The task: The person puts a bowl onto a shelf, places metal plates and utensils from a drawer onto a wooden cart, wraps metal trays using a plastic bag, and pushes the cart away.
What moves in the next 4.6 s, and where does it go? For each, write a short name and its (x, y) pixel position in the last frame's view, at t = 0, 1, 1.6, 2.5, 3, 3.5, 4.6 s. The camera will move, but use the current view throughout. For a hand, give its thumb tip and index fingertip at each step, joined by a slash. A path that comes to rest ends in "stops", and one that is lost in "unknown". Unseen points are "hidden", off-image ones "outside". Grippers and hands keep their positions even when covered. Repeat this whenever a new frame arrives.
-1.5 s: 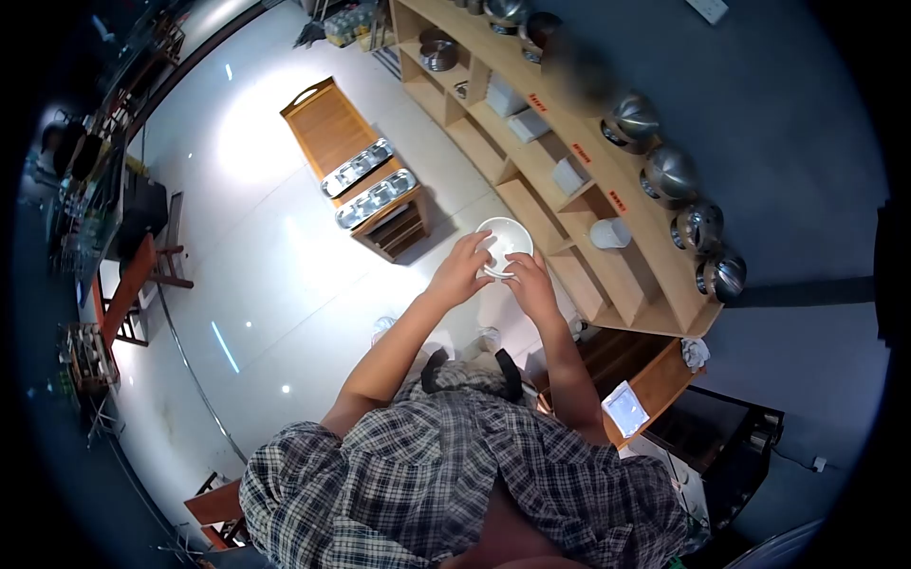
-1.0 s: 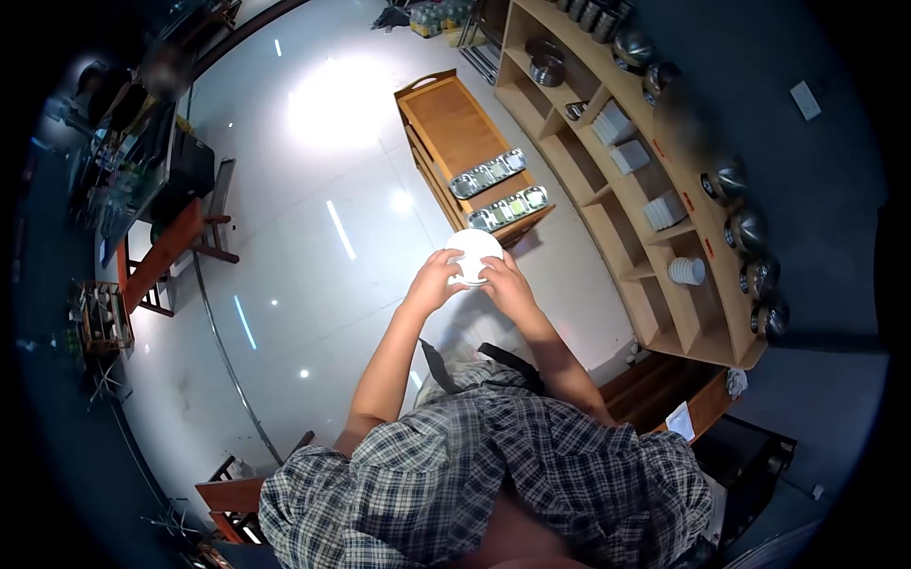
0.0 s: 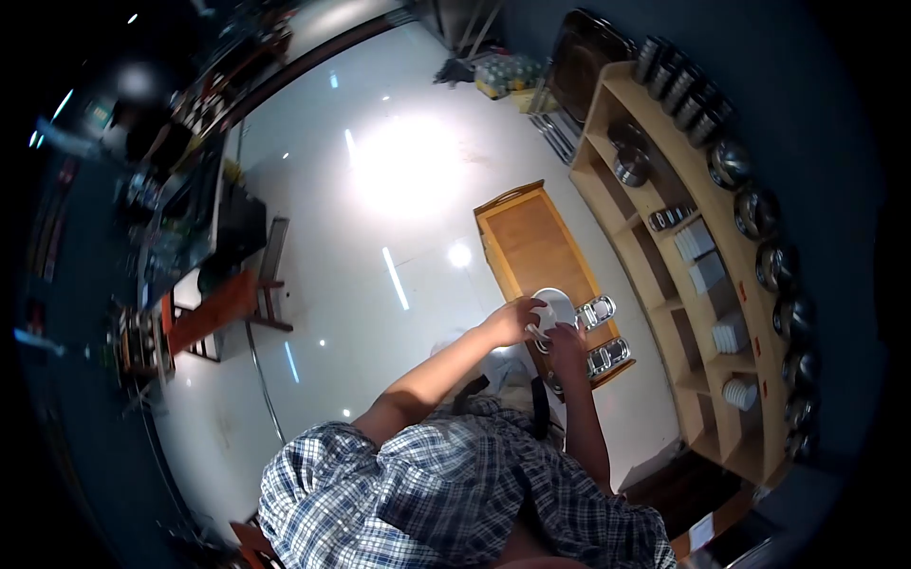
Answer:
white bowl: (551, 313) (469, 333) (459, 326) (513, 298) (527, 291) (527, 289) hidden
left hand: (533, 336)/(532, 328) (443, 337)/(464, 320) (439, 335)/(449, 324) (474, 299)/(484, 287) (478, 296)/(487, 280) (483, 297)/(493, 281) (445, 321)/(458, 314)
right hand: (547, 343)/(547, 334) (450, 352)/(459, 343) (447, 342)/(449, 337) (503, 307)/(506, 302) (519, 299)/(522, 298) (518, 299)/(520, 297) (451, 349)/(462, 341)

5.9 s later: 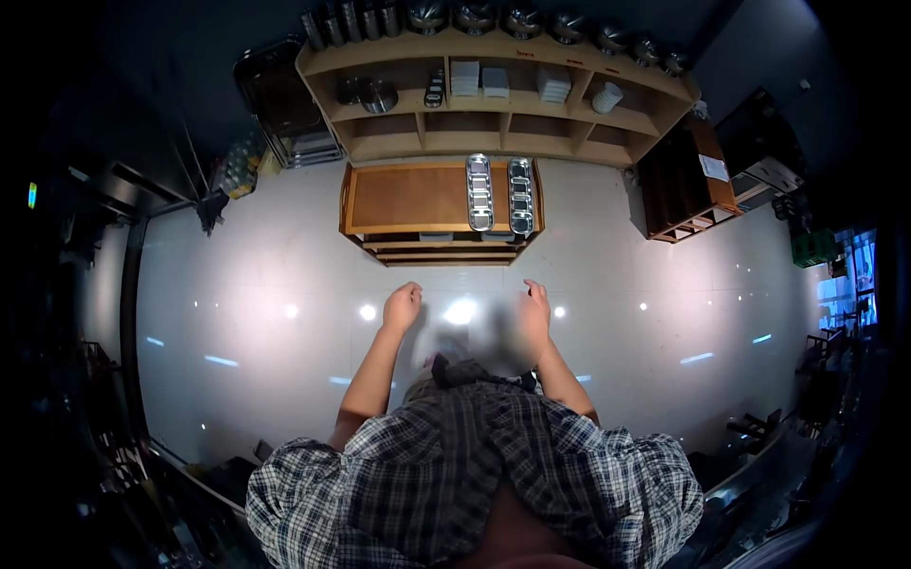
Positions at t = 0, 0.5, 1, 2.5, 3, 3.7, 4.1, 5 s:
small round steel plates: hidden hidden hidden hidden hidden hidden (372, 98) (350, 112)
left hand: (417, 291)/(419, 290) (461, 288)/(462, 285) (359, 334)/(358, 329) (266, 153)/(267, 133) (301, 109)/(310, 94) (349, 116)/(353, 107) (350, 124)/(353, 116) (345, 121)/(349, 117)
right hand: (524, 296)/(524, 282) (551, 263)/(548, 250) (442, 314)/(435, 300) (314, 158)/(325, 140) (333, 134)/(345, 120) (367, 107)/(375, 100) (368, 112)/(371, 106) (361, 116)/(360, 109)

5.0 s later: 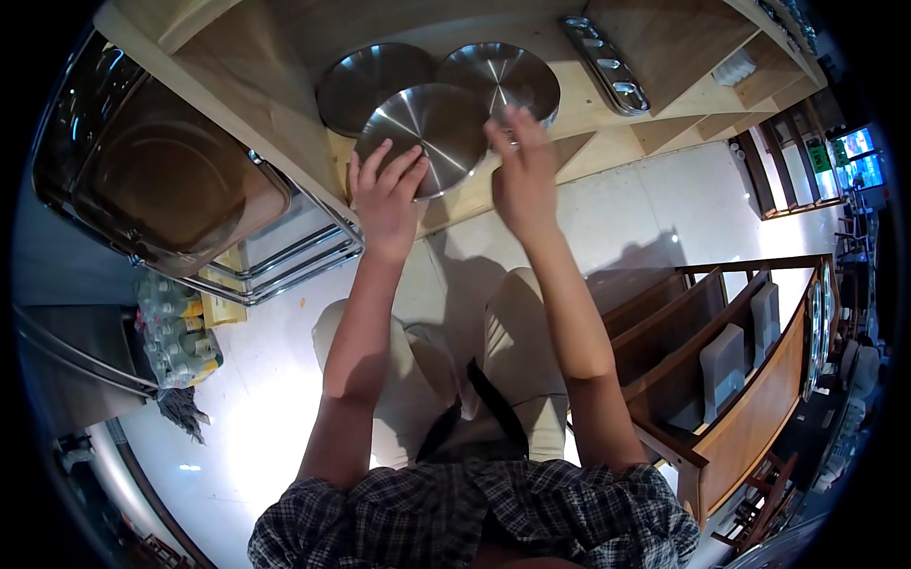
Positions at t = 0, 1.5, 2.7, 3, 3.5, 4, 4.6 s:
small round steel plates: (424, 139) (458, 136) (416, 147) (431, 160) (453, 185) (440, 185) (427, 185)
tall stack of steel plates: (500, 88) (500, 88) (499, 84) (497, 66) (495, 44) (507, 53) (507, 53)
left hand: (413, 179)/(426, 161) (422, 175)/(427, 157) (408, 184)/(406, 179) (420, 195)/(420, 190) (438, 220)/(440, 214) (425, 219)/(430, 209) (408, 221)/(421, 199)
right hand: (499, 156)/(491, 132) (502, 168)/(489, 158) (500, 146)/(500, 103) (502, 120)/(498, 83) (496, 89)/(501, 59) (426, 120)/(413, 97) (439, 121)/(428, 115)

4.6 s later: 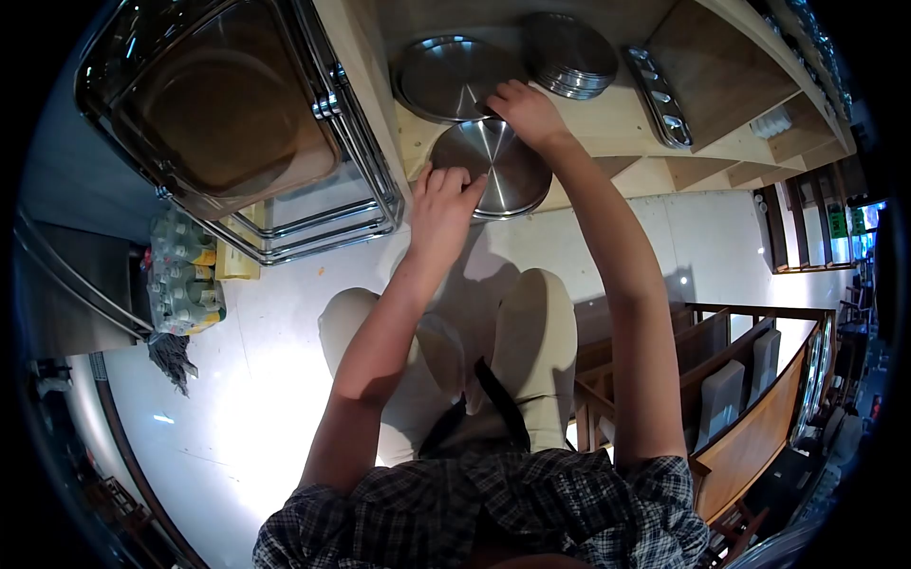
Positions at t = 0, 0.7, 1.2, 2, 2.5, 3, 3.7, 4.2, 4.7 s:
small round steel plates: (490, 168) (477, 301) outside outside outside (733, 549) (705, 477) (694, 429) (711, 366)
large round steel plate: (455, 78) (568, 68) hidden (777, 468) (751, 448) (751, 448) (751, 448) hidden hidden
left hand: (465, 199)/(481, 180) (457, 374)/(482, 325) unknown
right hand: (506, 112)/(496, 104) (616, 146)/(599, 126) unknown

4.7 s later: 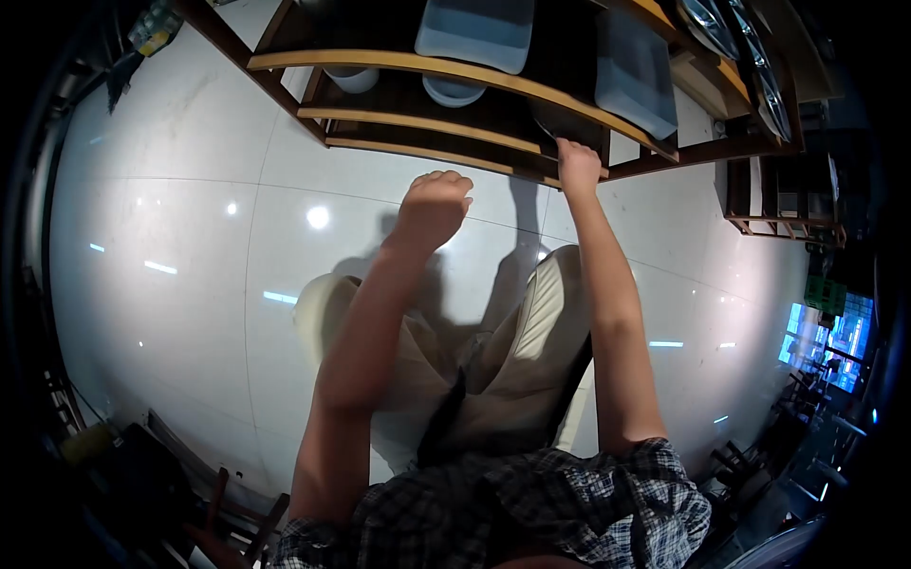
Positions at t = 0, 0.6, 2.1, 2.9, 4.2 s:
large round steel plate: hidden hidden outside (368, 182) (368, 120)
left hand: (464, 205)/(465, 190) (464, 192)/(465, 181) (318, 162)/(300, 131) (337, 230)/(318, 199) (388, 244)/(368, 206)
right hand: (566, 150)/(560, 140) (550, 150)/(554, 140) outside (384, 193)/(381, 187) (393, 177)/(381, 161)

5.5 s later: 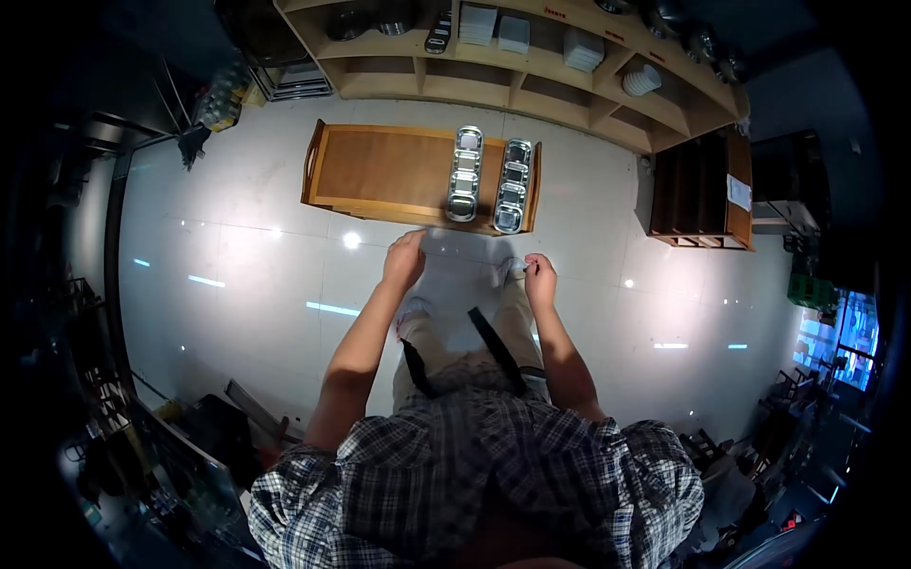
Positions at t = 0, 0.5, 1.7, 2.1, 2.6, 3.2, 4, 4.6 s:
wooden serving cart: (421, 176) (421, 176) (409, 181) (412, 178) (435, 193) (480, 211) (536, 236) (573, 256)
left hand: (419, 252)/(423, 232) (495, 245)/(487, 223) (555, 206)/(530, 194) (550, 213)/(534, 205) (567, 256)/(553, 247) (604, 277)/(600, 276) (648, 302)/(635, 296) (675, 322)/(666, 316)
right hand: (535, 262)/(530, 256) (550, 201)/(547, 198) (539, 181)/(534, 182) (541, 183)/(529, 180) (562, 230)/(559, 226) (605, 253)/(602, 252) (650, 291)/(641, 287) (686, 299)/(684, 297)

